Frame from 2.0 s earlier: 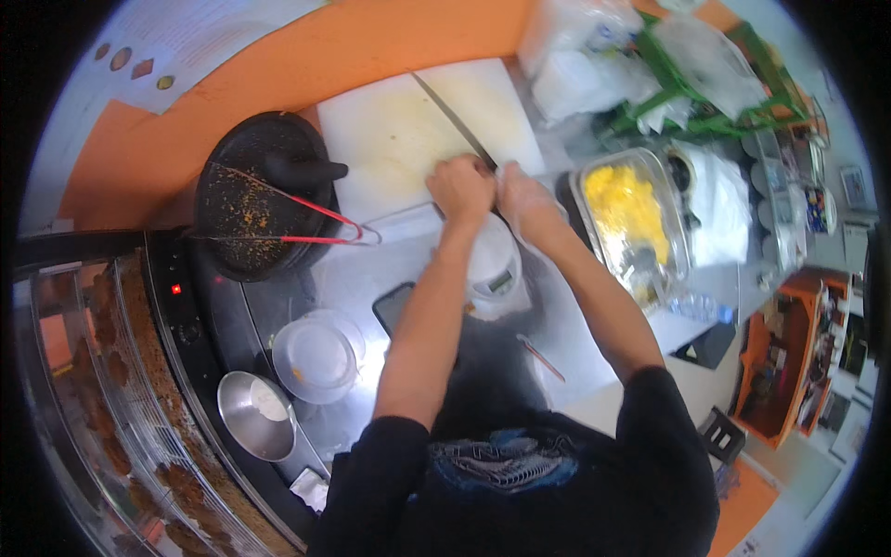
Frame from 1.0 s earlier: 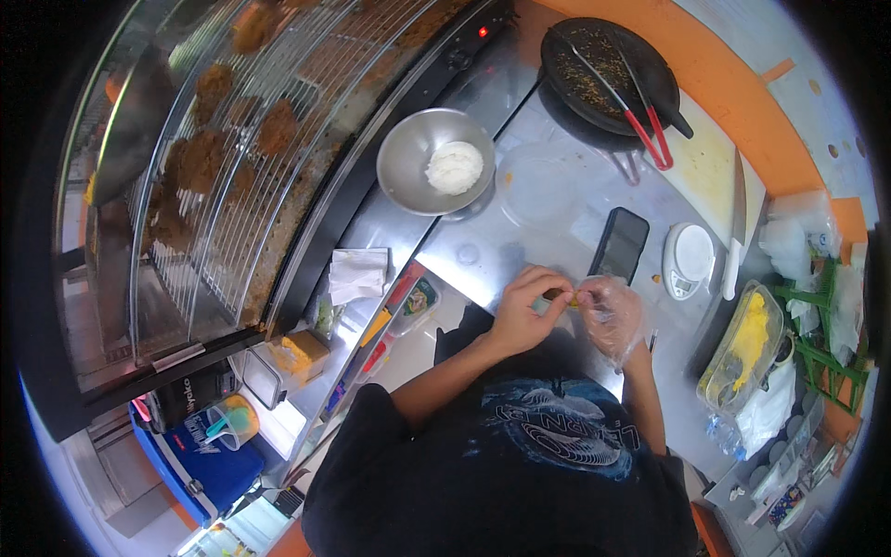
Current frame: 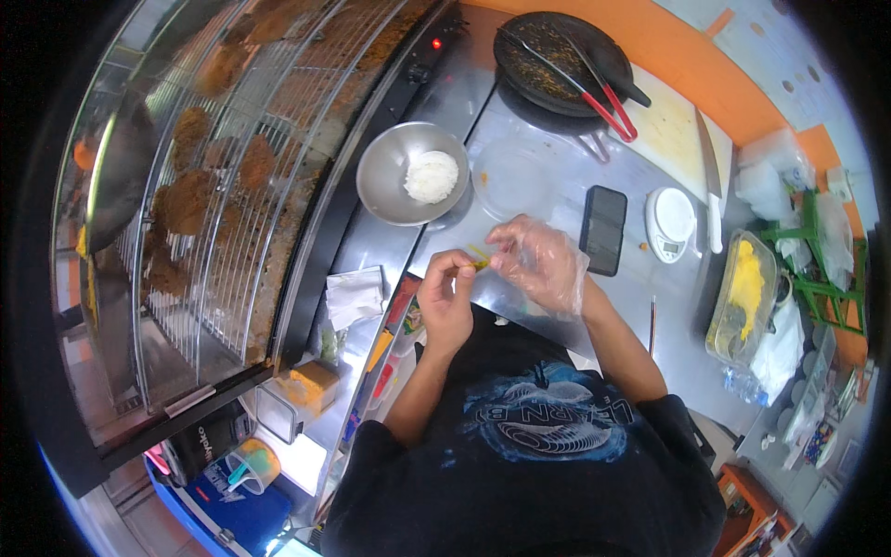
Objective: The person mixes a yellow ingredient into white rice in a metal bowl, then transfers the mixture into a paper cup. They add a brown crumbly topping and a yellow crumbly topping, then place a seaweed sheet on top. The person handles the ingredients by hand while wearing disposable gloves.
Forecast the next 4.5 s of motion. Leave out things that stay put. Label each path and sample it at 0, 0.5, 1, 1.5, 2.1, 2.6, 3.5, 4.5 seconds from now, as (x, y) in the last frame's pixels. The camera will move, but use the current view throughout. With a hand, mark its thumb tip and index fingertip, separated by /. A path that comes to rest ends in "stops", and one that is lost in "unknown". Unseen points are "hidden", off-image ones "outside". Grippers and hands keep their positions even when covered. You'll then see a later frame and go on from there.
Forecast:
small yellow seasoning sachet: (480, 263) (437, 235) (389, 179) (408, 191) (434, 193) (435, 196) (437, 195) (431, 200)
left hand: (470, 268)/(466, 262) (433, 234)/(432, 231) (378, 174)/(378, 170) (403, 185)/(400, 179) (420, 200)/(424, 193) (426, 212)/(432, 224) (423, 206)/(428, 209) (421, 209)/(421, 209)
right hand: (495, 259)/(498, 248) (460, 242)/(473, 237) (491, 223)/(502, 224) (488, 272)/(506, 259) (437, 213)/(441, 206) (426, 209)/(434, 213) (425, 198)/(424, 208) (426, 189)/(423, 204)

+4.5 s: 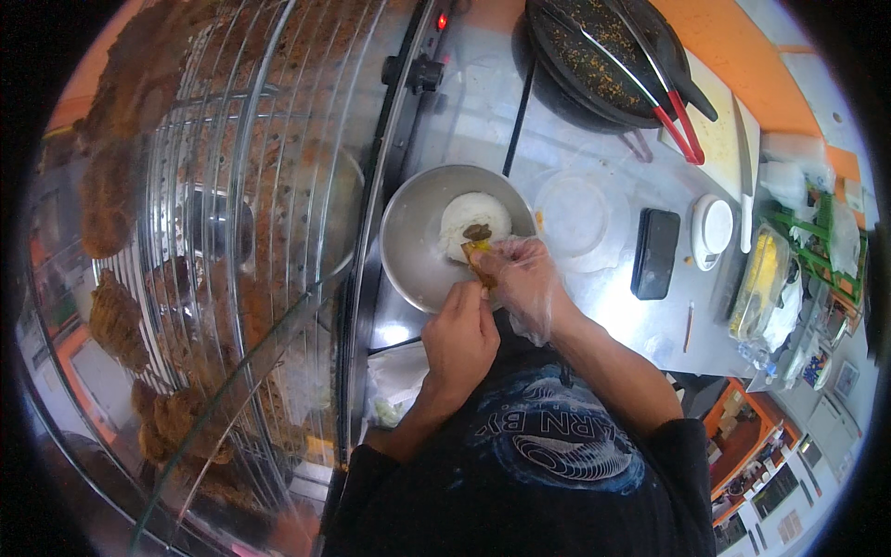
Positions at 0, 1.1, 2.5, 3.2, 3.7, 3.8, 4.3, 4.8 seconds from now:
small yellow seasoning sachet: (480, 263) (490, 260) (424, 353) stops
metal mixing bowl: (458, 240) (458, 240) (458, 240) (458, 240) (458, 240) (453, 236) (463, 244) (504, 275)
portion of cooked rice: (475, 226) (475, 226) (449, 224) (451, 233) (448, 248) (432, 241) (455, 255) (482, 251)
left hand: (484, 296)/(482, 293) (496, 299)/(491, 296) (536, 326)/(538, 309) (512, 316)/(503, 300) (457, 317)/(448, 312) (435, 315)/(425, 306) (420, 282)/(411, 262) (440, 265)/(441, 239)
right hand: (474, 256)/(473, 273) (485, 243)/(486, 259) (454, 217)/(433, 192) (453, 222)/(434, 213) (476, 260)/(416, 248) (468, 259)/(427, 251) (489, 281)/(430, 259) (494, 256)/(475, 228)

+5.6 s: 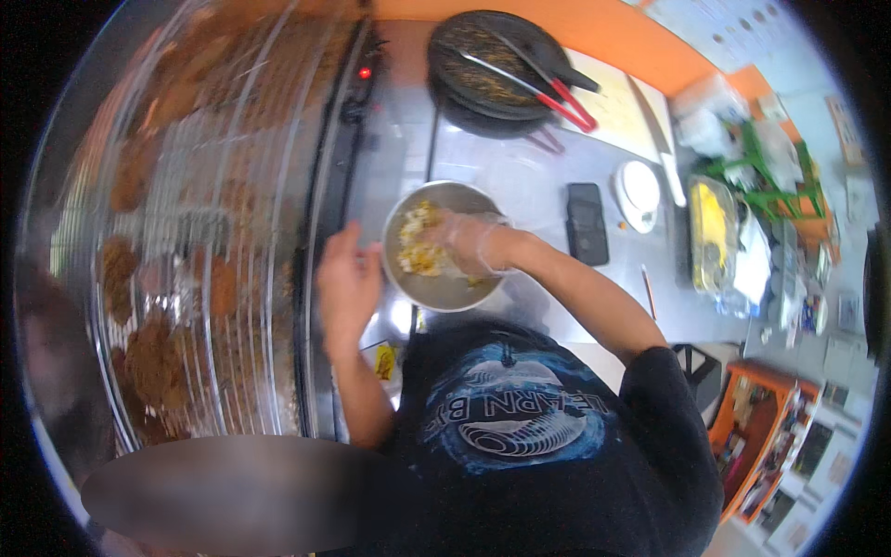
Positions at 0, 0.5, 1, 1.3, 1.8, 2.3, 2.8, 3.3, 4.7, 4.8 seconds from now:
portion of cooked rice: (423, 242) (405, 242) (408, 233) (407, 230) (397, 246) (407, 242) (402, 251) (406, 245) stops
right hand: (447, 263)/(415, 241) (414, 241)/(406, 230) (428, 263)/(406, 245) (408, 266)/(409, 246) (405, 257)/(406, 241) (423, 260)/(417, 249) (421, 252)/(419, 242) (434, 261)/(418, 248) (413, 256)/(407, 229) (414, 247)/(414, 224)

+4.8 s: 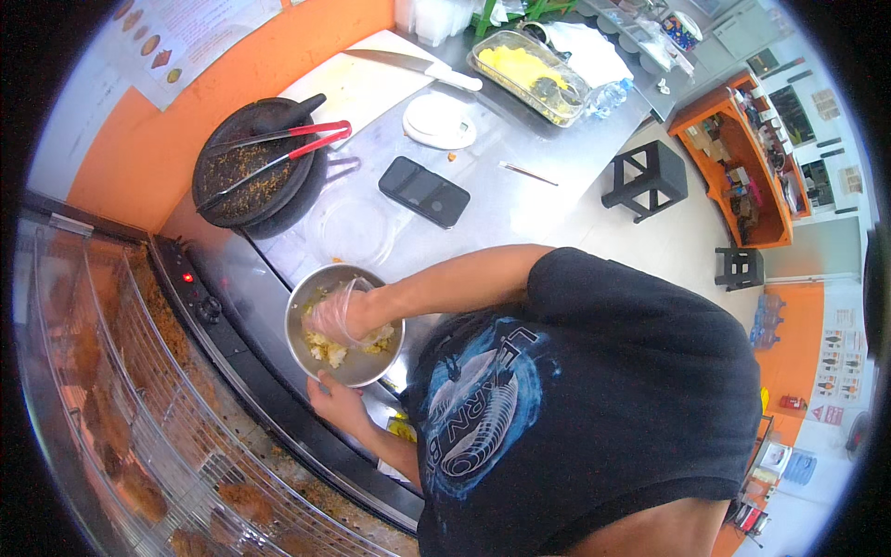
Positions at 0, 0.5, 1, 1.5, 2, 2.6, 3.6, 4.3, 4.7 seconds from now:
portion of cooked rice: (327, 345) (323, 334) (334, 332) (335, 343) (341, 338) (346, 345) (341, 338) (341, 347) (349, 335)
right hand: (337, 343)/(322, 329) (348, 350)/(347, 340) (371, 345)/(361, 343) (354, 349)/(337, 342) (369, 331)/(342, 327) (339, 340)/(323, 333) (355, 348)/(347, 341) (352, 338)/(337, 330) (375, 319)/(355, 313)

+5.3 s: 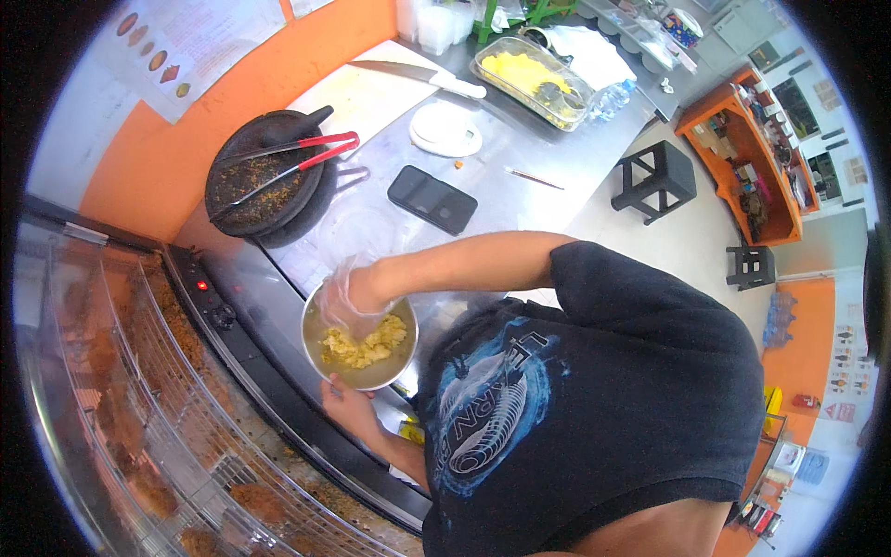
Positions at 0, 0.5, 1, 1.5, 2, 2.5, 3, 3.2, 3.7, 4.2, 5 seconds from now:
portion of cooked rice: (361, 345) (358, 346) (353, 339) (338, 329) (344, 351) (346, 346) (355, 348) (339, 336) (346, 342) (361, 340) (350, 339)
right hand: (357, 333)/(335, 331) (369, 344)/(344, 351) (375, 348)/(369, 341) (357, 348)/(359, 341) (354, 354)/(338, 350) (369, 341)/(345, 330) (353, 338)/(334, 329) (363, 348)/(354, 340) (363, 344)/(350, 340) (362, 335)/(358, 326) (377, 329)/(364, 321)

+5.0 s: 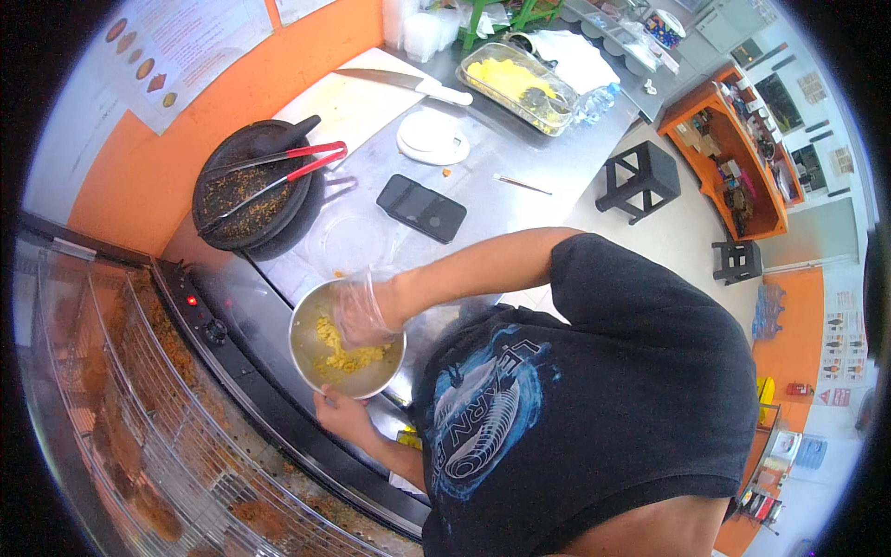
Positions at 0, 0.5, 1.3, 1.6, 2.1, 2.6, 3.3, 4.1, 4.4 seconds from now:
portion of cooked rice: (344, 351) (335, 354) (349, 350) (338, 350) (335, 338) (326, 324) (345, 344) hidden hidden
left hand: (323, 384)/(333, 385) (324, 380)/(330, 379) (328, 376)/(336, 374) (322, 376)/(328, 375) (319, 380)/(325, 378) (317, 379)/(323, 381) (516, 429)/(508, 427) (627, 409)/(627, 400) (640, 429)/(643, 425)
right hand: (371, 340)/(357, 333) (346, 360)/(322, 352) (346, 333)/(336, 323) (354, 351)/(337, 350) (365, 347)/(364, 342) (330, 364)/(324, 357) (334, 330)/(317, 328) (530, 433)/(524, 437) (573, 431)/(572, 432)

